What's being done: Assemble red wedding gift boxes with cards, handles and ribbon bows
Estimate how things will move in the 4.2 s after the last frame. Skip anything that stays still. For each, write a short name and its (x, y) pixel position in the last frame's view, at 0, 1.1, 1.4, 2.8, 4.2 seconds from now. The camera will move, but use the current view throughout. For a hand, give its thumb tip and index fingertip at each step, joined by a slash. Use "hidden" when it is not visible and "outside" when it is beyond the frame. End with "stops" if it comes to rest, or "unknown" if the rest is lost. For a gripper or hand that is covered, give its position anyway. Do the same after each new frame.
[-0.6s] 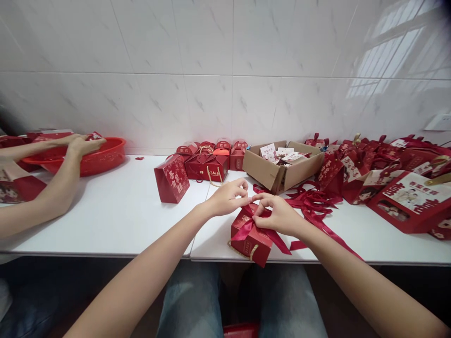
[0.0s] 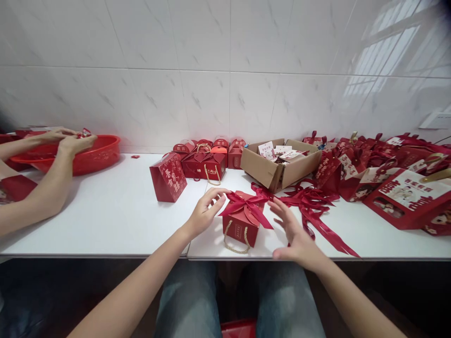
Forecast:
red gift box with ribbon bow and rope handles: (242, 220) (433, 230) hidden (382, 212) (382, 212)
red floral tapered gift box: (168, 177) (168, 177) (168, 177) (191, 186) (246, 192)
right hand: (267, 247)/(273, 198) (444, 239)/outside unknown

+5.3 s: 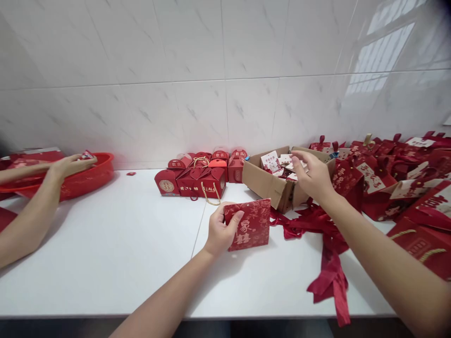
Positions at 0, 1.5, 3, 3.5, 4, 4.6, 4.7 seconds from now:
red floral tapered gift box: (247, 224) (244, 221) (242, 216) (237, 212) (240, 215) (240, 205) (240, 205)
gold strap handle: hidden hidden hidden (303, 142) (269, 178) (237, 216) (237, 217)
left hand: (240, 211)/(237, 210) (237, 208)/(234, 213) (235, 209)/(235, 212) (231, 202)/(228, 204) (233, 206)/(228, 189) (229, 216)/(229, 209) (228, 215)/(230, 210)

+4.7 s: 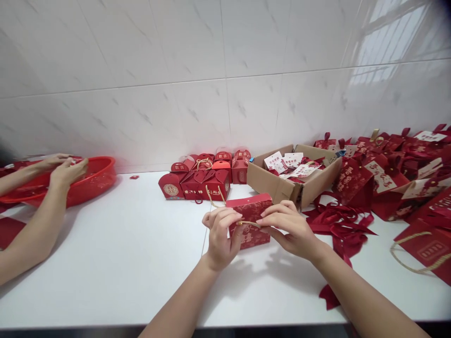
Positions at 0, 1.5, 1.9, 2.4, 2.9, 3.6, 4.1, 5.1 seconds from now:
red floral tapered gift box: (250, 221) (250, 221) (250, 221) (250, 221) (250, 221) (250, 221) (251, 223) (255, 235)
gold strap handle: (248, 224) (271, 258) (269, 255) (265, 240) (258, 235) (263, 242) (268, 227) (261, 238)
left hand: (239, 223)/(240, 218) (263, 247)/(256, 240) (265, 246)/(257, 240) (256, 234)/(251, 227) (255, 238)/(255, 223) (252, 237)/(250, 220) (239, 211)/(224, 193) (246, 222)/(245, 220)
right hand: (266, 227)/(258, 227) (263, 241)/(261, 240) (264, 238)/(266, 241) (265, 237)/(258, 229) (261, 237)/(260, 236) (261, 238)/(257, 234) (269, 217)/(269, 219) (261, 224)/(260, 222)

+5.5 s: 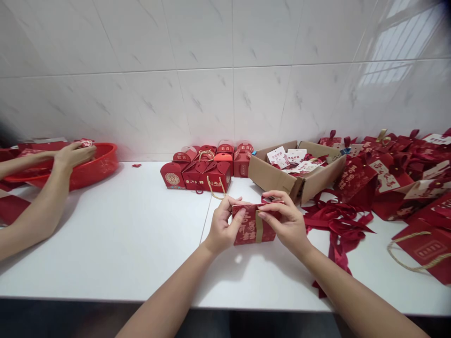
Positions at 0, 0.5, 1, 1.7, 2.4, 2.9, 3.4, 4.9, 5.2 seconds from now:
red floral tapered gift box: (253, 223) (257, 227) (258, 229) (249, 237) (257, 230) (262, 230) (260, 230) (268, 218) (265, 209)
gold strap handle: (259, 226) (261, 231) (247, 223) (231, 218) (240, 220) (243, 226) (244, 226) (251, 226) (249, 220)
left hand: (245, 210)/(245, 210) (258, 227)/(247, 216) (249, 222)/(240, 212) (224, 214)/(225, 209) (242, 217)/(256, 206) (253, 221)/(258, 223) (249, 222)/(260, 223) (255, 223)/(261, 223) (256, 216)/(259, 216)
right hand: (261, 213)/(260, 212) (261, 217)/(269, 214) (263, 218)/(272, 216) (259, 236)/(269, 234) (260, 241)/(267, 238) (262, 237)/(270, 235) (262, 238)/(271, 235) (268, 224)/(272, 226) (265, 218)/(268, 218)

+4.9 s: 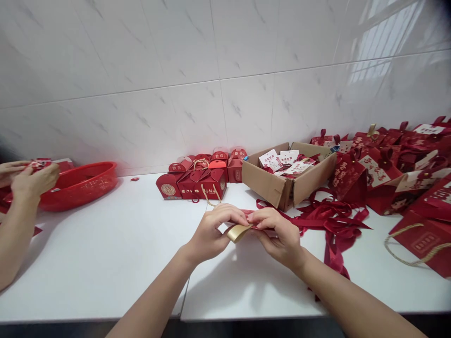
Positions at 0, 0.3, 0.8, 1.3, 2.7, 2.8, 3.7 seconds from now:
gold strap handle: (237, 232) (237, 227) (235, 231) (235, 231) (246, 193) stops
left hand: (243, 229)/(248, 228) (244, 222)/(247, 221) (242, 227)/(244, 226) (243, 229)/(245, 228) (244, 223)/(238, 204) stops
right hand: (255, 229)/(256, 231) (253, 223)/(255, 223) (250, 226)/(245, 221) (251, 226)/(248, 227) (252, 204)/(251, 198) (251, 204)/(251, 201) (245, 201)/(254, 203)

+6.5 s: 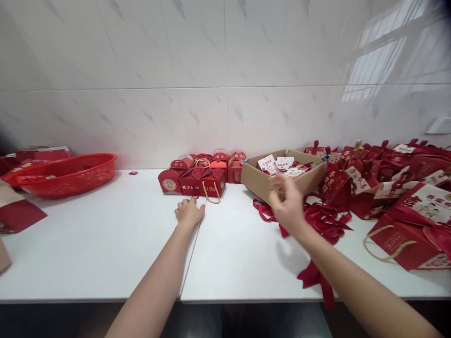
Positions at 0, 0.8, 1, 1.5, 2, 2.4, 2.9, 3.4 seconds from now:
red gift box with gold emblem and rope handles: (212, 182) (214, 183) (217, 193) (221, 199) (244, 211) (242, 214) (241, 214) (246, 220)
red satin ribbon: hidden hidden hidden hidden hidden (323, 191) (280, 196) (269, 211)
left hand: (205, 204)/(198, 202) (226, 210)/(220, 217) (208, 202)/(209, 204) (213, 195)/(202, 182) (232, 211)/(227, 190) (224, 205)/(225, 191) (232, 212)/(229, 189) (236, 217)/(236, 196)
right hand: (273, 193)/(272, 173) (238, 225)/(237, 209) (239, 226)/(238, 209) (253, 214)/(250, 206) (302, 204)/(304, 201) (319, 178)/(318, 178) (274, 183)/(280, 192) (264, 204)/(273, 214)

